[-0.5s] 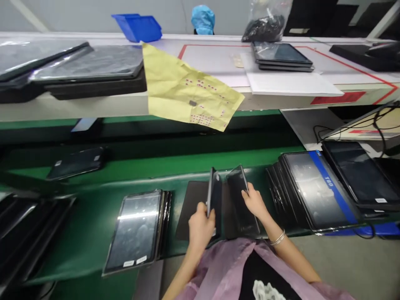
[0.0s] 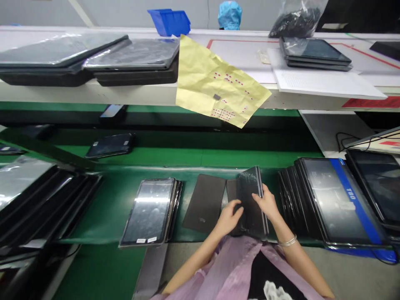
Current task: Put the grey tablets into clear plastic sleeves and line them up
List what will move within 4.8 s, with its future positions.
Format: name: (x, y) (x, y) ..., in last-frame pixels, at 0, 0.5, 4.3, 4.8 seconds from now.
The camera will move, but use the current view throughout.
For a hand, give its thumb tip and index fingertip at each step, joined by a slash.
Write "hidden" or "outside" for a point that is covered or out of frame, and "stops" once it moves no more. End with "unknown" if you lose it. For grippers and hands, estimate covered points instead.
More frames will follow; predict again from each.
grey tablet in clear sleeve: (249, 203) (271, 205) (268, 239) (245, 230)
grey sleeved tablet with two adjacent labels: (261, 200) hidden (261, 211) (242, 207)
left hand: (240, 208)/(241, 201) (232, 219)/(236, 190) (216, 217)/(225, 205) (172, 210)/(184, 198)
right hand: (252, 193)/(256, 186) (295, 202)/(292, 186) (285, 216)/(304, 203) (308, 209)/(302, 204)

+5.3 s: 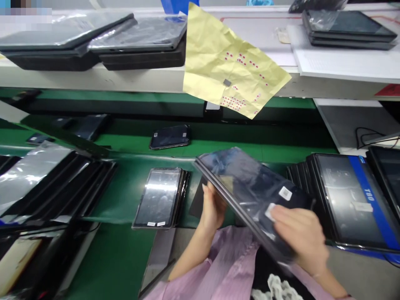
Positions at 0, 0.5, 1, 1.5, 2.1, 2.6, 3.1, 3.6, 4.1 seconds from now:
grey tablet in clear sleeve: (250, 210) (236, 188) (214, 191) (216, 192) (225, 191) hidden hidden hidden hidden
grey sleeved tablet with two adjacent labels: (255, 193) (245, 183) (253, 195) (252, 198) (242, 190) (250, 190) (258, 193) (258, 195) (255, 188)
sleeved tablet with a label at each end: (171, 137) (171, 137) (171, 137) (171, 137) (171, 137) (171, 137) (171, 137) (200, 126) (151, 154)
left hand: (210, 180)/(219, 177) (229, 184)/(226, 177) (212, 184)/(210, 183) (208, 195)/(200, 187) (215, 192)/(214, 186) (240, 197)/(236, 186) (230, 175)/(227, 169) (195, 146)/(193, 149) (223, 185)/(223, 186)
right hand: (262, 233)/(255, 231) (259, 185)/(257, 182) (263, 196)/(263, 198) (262, 197)/(265, 199) (254, 190)/(253, 192) (262, 194)/(263, 188) (270, 197)/(274, 191) (269, 197)/(274, 194) (231, 176)/(235, 172)

